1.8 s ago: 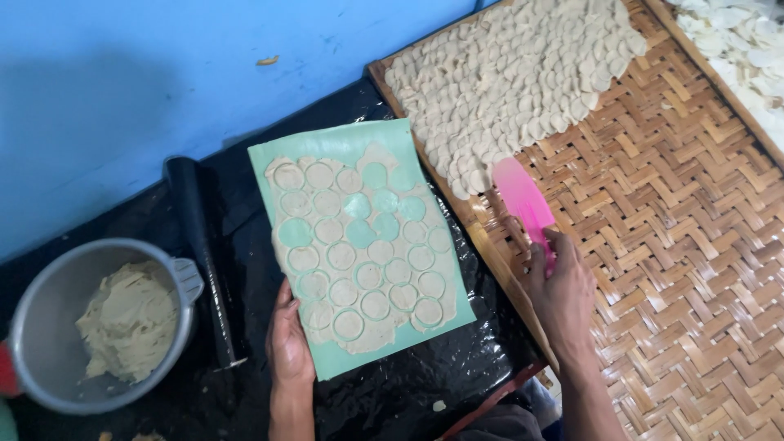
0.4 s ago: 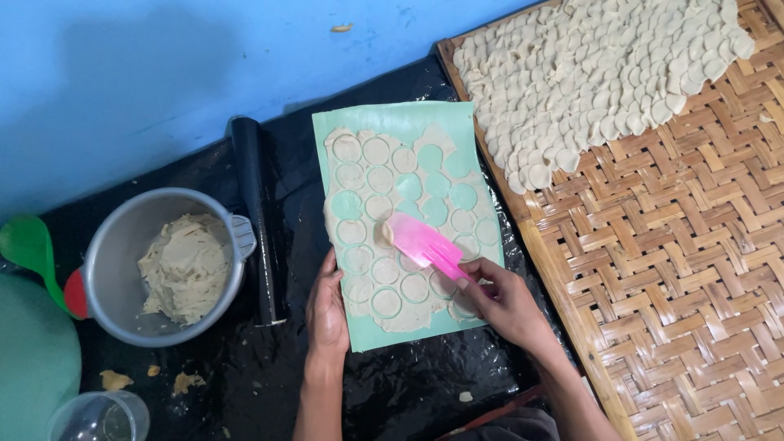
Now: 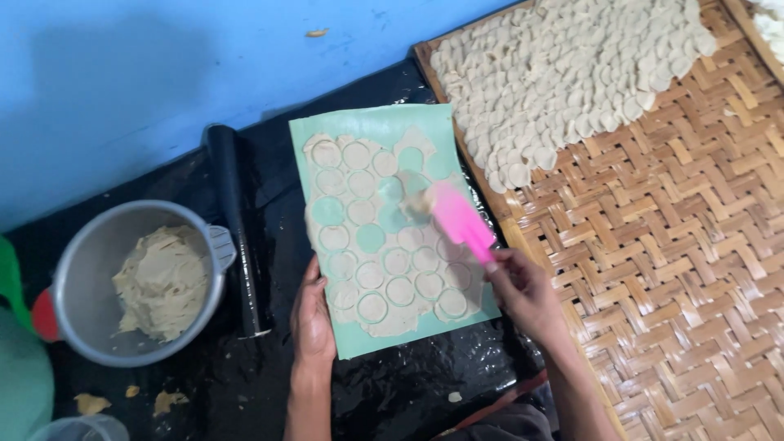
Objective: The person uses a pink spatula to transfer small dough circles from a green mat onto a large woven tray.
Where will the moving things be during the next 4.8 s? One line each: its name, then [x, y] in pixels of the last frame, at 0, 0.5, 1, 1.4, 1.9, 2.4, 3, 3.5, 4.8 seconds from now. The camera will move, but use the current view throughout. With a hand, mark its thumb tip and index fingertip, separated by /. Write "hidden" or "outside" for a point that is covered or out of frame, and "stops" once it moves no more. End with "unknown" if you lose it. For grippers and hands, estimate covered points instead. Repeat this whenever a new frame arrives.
pink spatula: [462, 222] [565, 197] [584, 199] [427, 241] [382, 244] [374, 247] [567, 203] [588, 205] [408, 223]
small dough circle: [419, 203] [531, 164] [533, 170] [533, 170] [533, 170] [533, 170] hidden hidden hidden
small dough circle: [333, 238] [333, 238] [333, 238] [333, 238] [333, 238] [331, 239] [530, 170] [548, 174] [548, 174]
right hand: [491, 269]/[486, 261] [574, 242]/[583, 239] [589, 246]/[601, 237] [465, 281]/[469, 266] [418, 283]/[422, 265] [412, 284]/[411, 274] [573, 247]/[581, 242] [595, 248]/[603, 240] [439, 262]/[446, 246]

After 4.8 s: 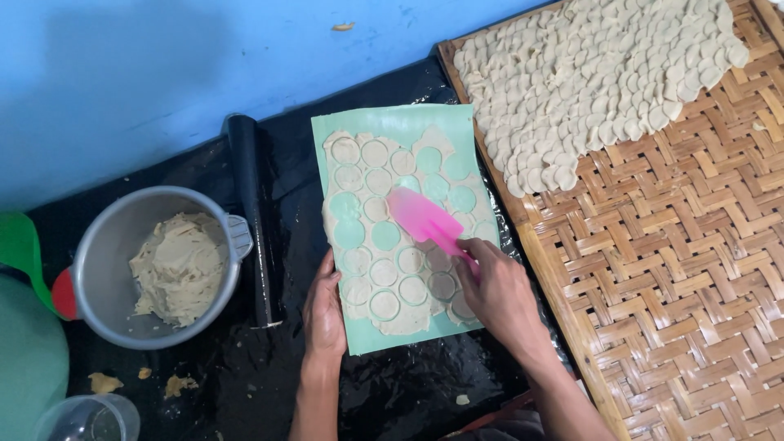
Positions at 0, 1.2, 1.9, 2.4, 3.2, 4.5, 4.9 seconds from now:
pink spatula: [425, 219] [535, 198] [614, 192] [600, 178] [459, 185] stops
small dough circle: [377, 209] [508, 169] [581, 160] hidden hidden hidden hidden
right hand: [454, 260]/[462, 244] [553, 249]/[551, 243] [620, 234]/[627, 230] [602, 231]/[614, 220] [483, 229]/[490, 217] stops

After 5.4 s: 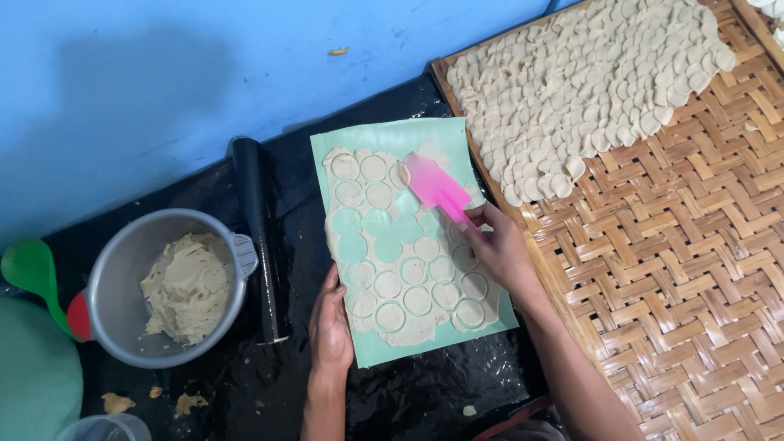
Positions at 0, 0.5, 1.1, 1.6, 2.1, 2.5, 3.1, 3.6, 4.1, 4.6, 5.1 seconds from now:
pink spatula: [437, 187] [503, 188] [599, 187] [615, 181] [542, 214] [513, 226] [444, 254] [447, 247] [464, 226] [443, 233] [428, 242]
green mat: [413, 240] [401, 238] [393, 239] [400, 247] [427, 263] [434, 260] [429, 261] [427, 266] stops
small dough circle: [402, 175] [473, 162] [581, 156] stops
small dough circle: [379, 196] [379, 196] [379, 196] [379, 196] [379, 196] [379, 196] [379, 196] [379, 196] [379, 196] [379, 196] [392, 230]
left hand: [339, 287]/[345, 259] [334, 286]/[340, 258] [329, 288]/[333, 257] [324, 294]/[333, 262] [317, 304]/[345, 263] [323, 217]/[342, 200] [336, 212]/[346, 199] [334, 213]/[343, 200] [334, 214]/[342, 202] [332, 215]/[341, 204] [327, 214]/[341, 209]
right hand: [462, 227]/[469, 219] [520, 236]/[517, 233] [607, 226]/[610, 225] [618, 231]/[629, 223] [556, 262]/[565, 249] [536, 272]/[542, 257] [480, 295]/[479, 279] [489, 284]/[491, 274] [491, 269]/[497, 260] [477, 273]/[483, 262] [464, 277]/[465, 266]

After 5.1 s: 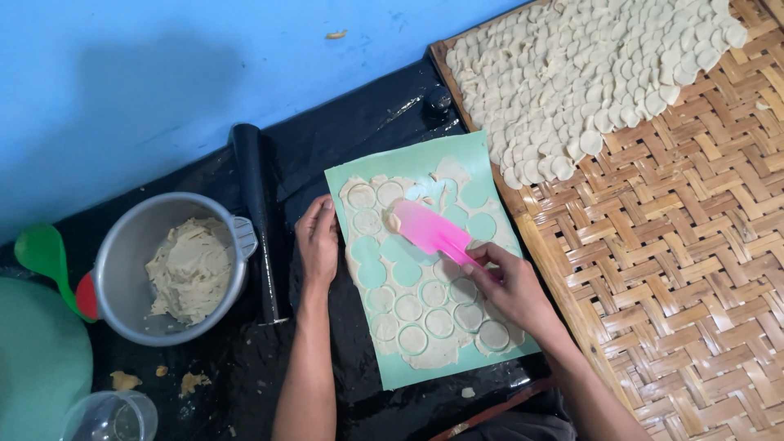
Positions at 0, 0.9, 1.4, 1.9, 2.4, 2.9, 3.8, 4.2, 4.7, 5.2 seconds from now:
pink spatula: [431, 232] [640, 159] [661, 151] [447, 209] [459, 203] [448, 208] [435, 215] [504, 200] [666, 155] [677, 166]
small dough circle: [393, 219] [630, 123] hidden hidden hidden hidden hidden hidden hidden hidden
small dough circle: [390, 194] [390, 194] [390, 194] [390, 194] [390, 194] [390, 194] [395, 196] [468, 176] [645, 117] [635, 133]
right hand: [467, 268]/[470, 256] [644, 203]/[651, 202] [658, 206]/[668, 198] [479, 252]/[483, 235] [491, 248]/[492, 235] [481, 250]/[484, 236] [469, 254]/[470, 240] [532, 251]/[527, 242] [665, 203]/[671, 197] [678, 214]/[689, 209]

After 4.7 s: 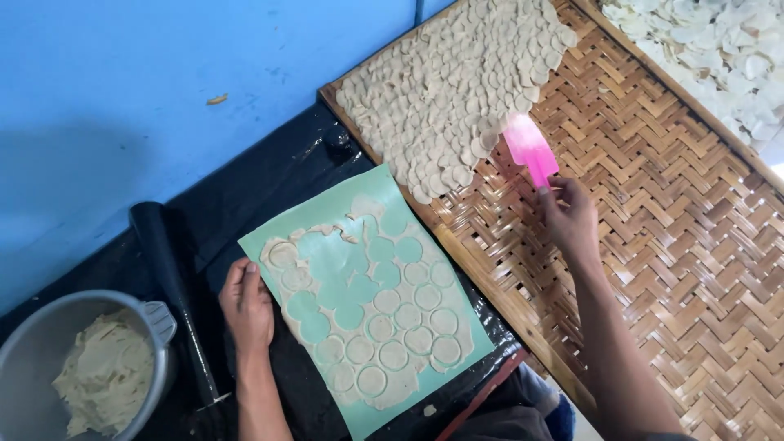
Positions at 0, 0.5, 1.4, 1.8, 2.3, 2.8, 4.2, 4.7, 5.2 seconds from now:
pink spatula: [530, 149] [541, 157] [335, 265] [350, 257] [331, 286] [364, 251] [324, 270] [378, 242] [544, 146]
small dough circle: [295, 278] [295, 278] [295, 278] [295, 278] [295, 278] [295, 278] [288, 272] [339, 236] [510, 121]
right hand: [542, 190]/[547, 183] [555, 197]/[563, 190] [380, 291]/[374, 274] [390, 289]/[386, 271] [380, 312]/[374, 297] [404, 292]/[405, 274] [369, 291]/[368, 276] [420, 280]/[415, 270] [553, 187]/[560, 181]

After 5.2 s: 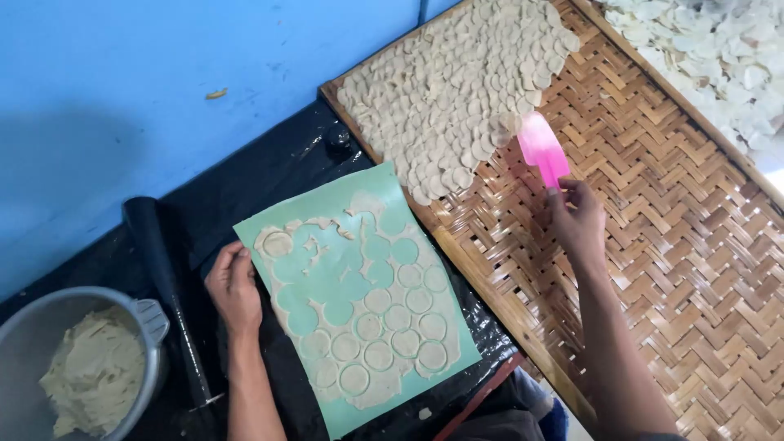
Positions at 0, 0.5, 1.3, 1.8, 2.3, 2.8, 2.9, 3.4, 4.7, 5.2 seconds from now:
pink spatula: [543, 149] [545, 152] [329, 251] [318, 242] [317, 247] [330, 246] [362, 231] [534, 149] [341, 155] [290, 138]
green mat: [356, 296] [356, 295] [360, 291] [361, 291] [359, 291] [364, 290] [363, 290] [354, 291] [349, 297] [342, 284]
small dough circle: [277, 244] [277, 244] [277, 244] [277, 244] [274, 244] [289, 243] [317, 223] [504, 126] hidden hidden
left hand: [245, 252]/[253, 245] [244, 252]/[253, 244] [239, 253]/[249, 247] [239, 252]/[250, 246] [239, 251]/[250, 244] [241, 250]/[250, 244] [243, 249]/[250, 242] [242, 250]/[251, 242] [231, 254]/[242, 246] [206, 265]/[231, 246]
right hand: [552, 190]/[558, 184] [557, 188]/[563, 180] [372, 281]/[370, 264] [364, 271]/[361, 255] [356, 271]/[358, 256] [375, 276]/[371, 268] [399, 265]/[396, 257] [544, 190]/[547, 185] [375, 198]/[382, 182] [343, 174]/[339, 164]

